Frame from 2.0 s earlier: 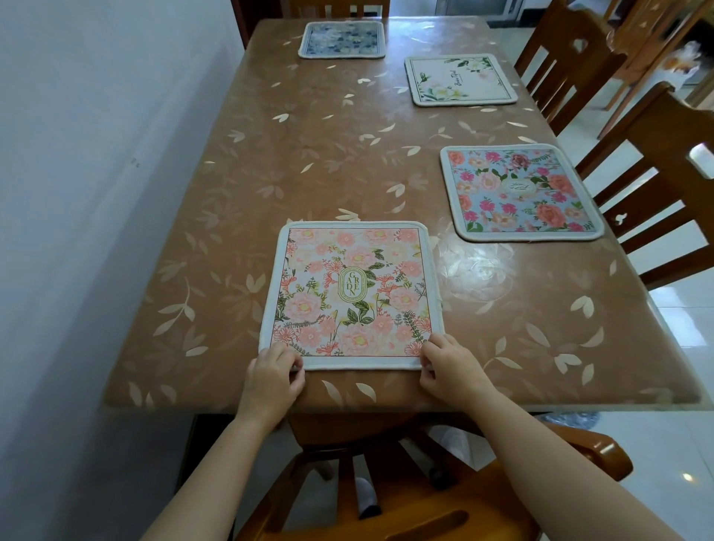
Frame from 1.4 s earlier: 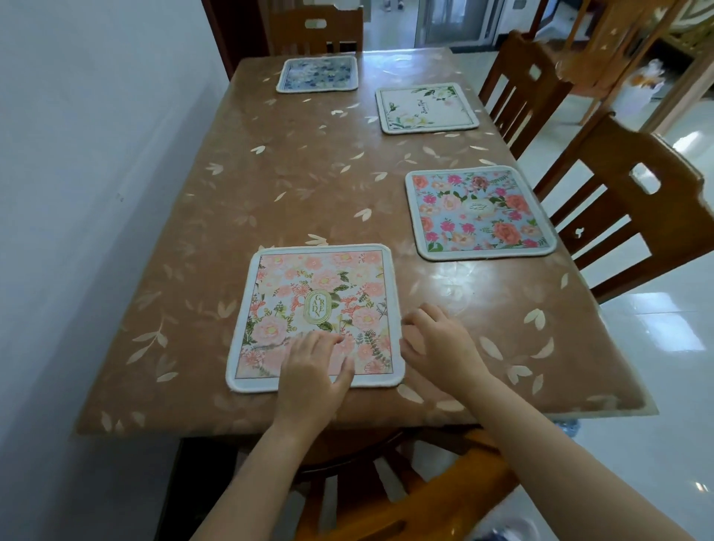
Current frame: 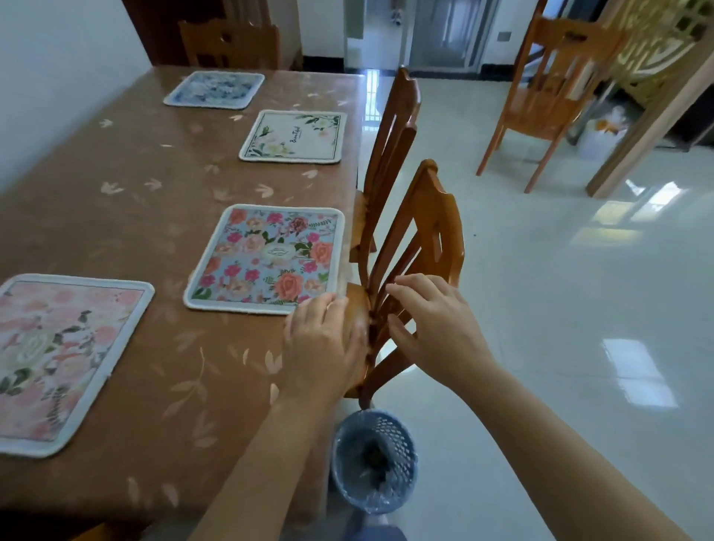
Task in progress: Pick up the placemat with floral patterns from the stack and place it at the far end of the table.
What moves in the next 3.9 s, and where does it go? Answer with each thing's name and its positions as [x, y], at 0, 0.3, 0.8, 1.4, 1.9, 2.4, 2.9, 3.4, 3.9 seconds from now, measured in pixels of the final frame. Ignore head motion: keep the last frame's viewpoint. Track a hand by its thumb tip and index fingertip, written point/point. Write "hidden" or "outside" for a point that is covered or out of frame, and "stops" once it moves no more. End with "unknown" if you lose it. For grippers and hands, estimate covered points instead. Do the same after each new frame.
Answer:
light blue placemat with pink and red roses: [269, 257] [269, 257] [269, 257] [269, 257] [269, 257] [269, 257] [277, 255] [278, 255] [264, 232]
left hand: [358, 320]/[344, 303] [399, 273]/[379, 265] [466, 229]/[437, 222] [412, 212]/[390, 209] [333, 220]/[316, 220] [337, 267]/[324, 267] [340, 277]/[336, 274] [338, 279]/[339, 273] [319, 254]/[319, 252]
right hand: [388, 314]/[386, 291] [425, 270]/[420, 251] [488, 215]/[475, 195] [439, 177]/[423, 165] [351, 184]/[336, 177] [343, 229]/[324, 227] [342, 231]/[332, 231] [342, 231]/[338, 230] [325, 213]/[322, 212]

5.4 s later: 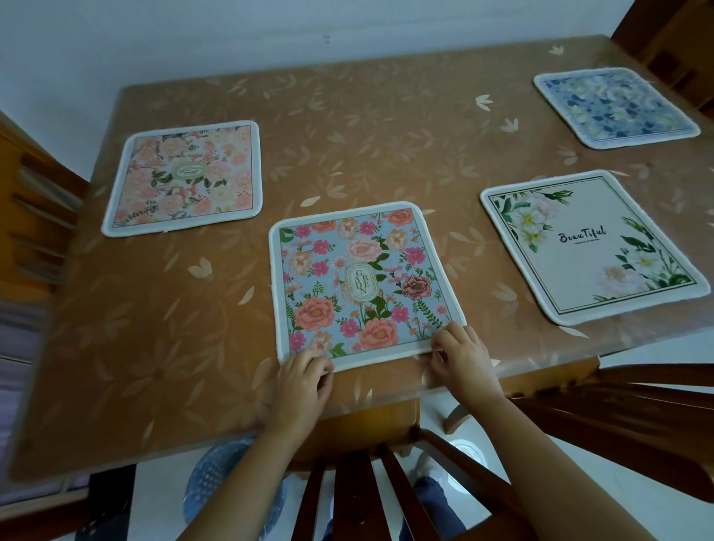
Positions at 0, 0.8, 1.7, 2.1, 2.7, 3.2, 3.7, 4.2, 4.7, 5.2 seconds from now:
left hand: [326, 384]/[328, 376] [375, 375]/[372, 353] [704, 363]/[674, 325] [643, 312]/[620, 283] [599, 313]/[575, 293] [594, 315]/[583, 310] [594, 313]/[584, 310] [595, 315]/[591, 315] [595, 292]/[573, 278] [558, 287]/[523, 257]
right hand: [434, 357]/[437, 349] [471, 344]/[471, 323] outside outside [657, 295]/[643, 266] [665, 313]/[658, 296] [674, 312]/[678, 302] [673, 309]/[677, 302] [665, 286]/[652, 270] [636, 252]/[625, 218]

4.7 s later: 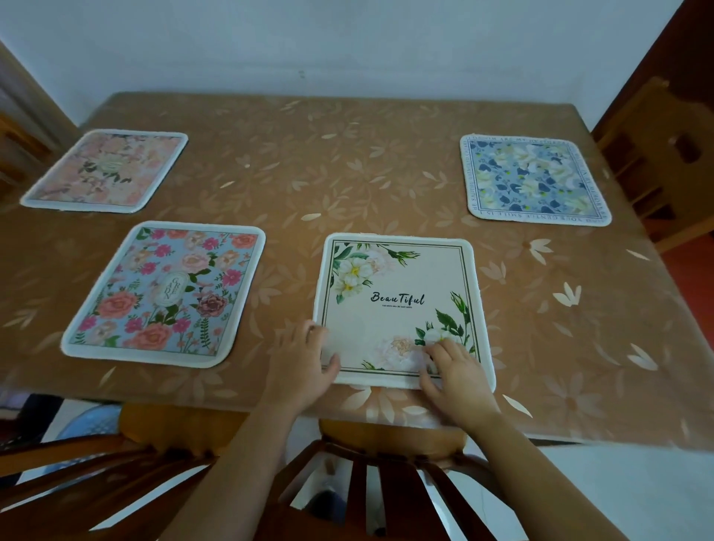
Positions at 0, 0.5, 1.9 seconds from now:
left hand: [337, 353]/[328, 335] [228, 331]/[211, 295] unknown
right hand: [423, 369]/[424, 350] [311, 318]/[324, 282] unknown

